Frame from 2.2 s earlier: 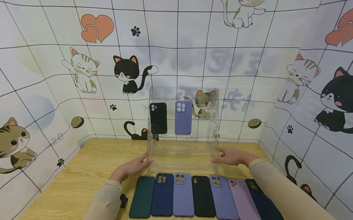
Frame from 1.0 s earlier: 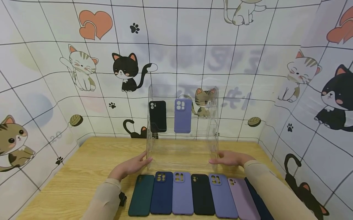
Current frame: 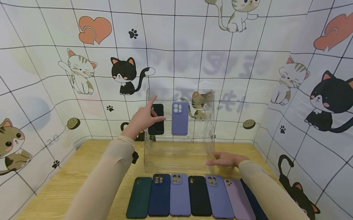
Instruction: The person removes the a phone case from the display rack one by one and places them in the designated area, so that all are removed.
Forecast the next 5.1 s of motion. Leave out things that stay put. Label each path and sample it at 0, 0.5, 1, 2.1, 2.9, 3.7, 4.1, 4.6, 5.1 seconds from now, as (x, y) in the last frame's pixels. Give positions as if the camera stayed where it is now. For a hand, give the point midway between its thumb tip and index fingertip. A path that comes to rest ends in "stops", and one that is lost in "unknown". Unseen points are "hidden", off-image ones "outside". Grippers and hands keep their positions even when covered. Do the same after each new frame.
purple phone case: (180, 119) (180, 119) (180, 118) (175, 112) (136, 135) (118, 189) (118, 192) (118, 195) (120, 196)
left hand: (163, 106) (176, 108) (177, 111) (169, 105) (129, 126) (115, 178) (116, 183) (116, 186) (117, 188)

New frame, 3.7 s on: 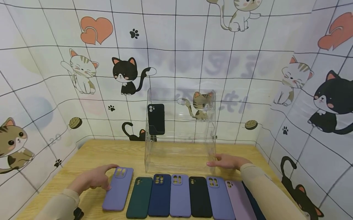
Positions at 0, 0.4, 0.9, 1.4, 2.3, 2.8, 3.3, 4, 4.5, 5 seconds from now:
purple phone case: (118, 188) (119, 192) (119, 194) stops
left hand: (116, 178) (116, 182) (116, 185) (117, 188) (131, 144) (140, 127) (146, 115) (153, 112) stops

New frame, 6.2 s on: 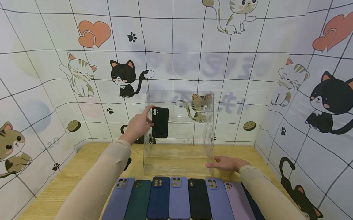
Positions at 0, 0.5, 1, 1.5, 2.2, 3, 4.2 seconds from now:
black phone case: (160, 122) (161, 122) (158, 117) (155, 112) (135, 124) (107, 165) (100, 197)
left hand: (156, 115) (157, 115) (153, 110) (149, 105) (128, 115) (107, 155) (99, 186)

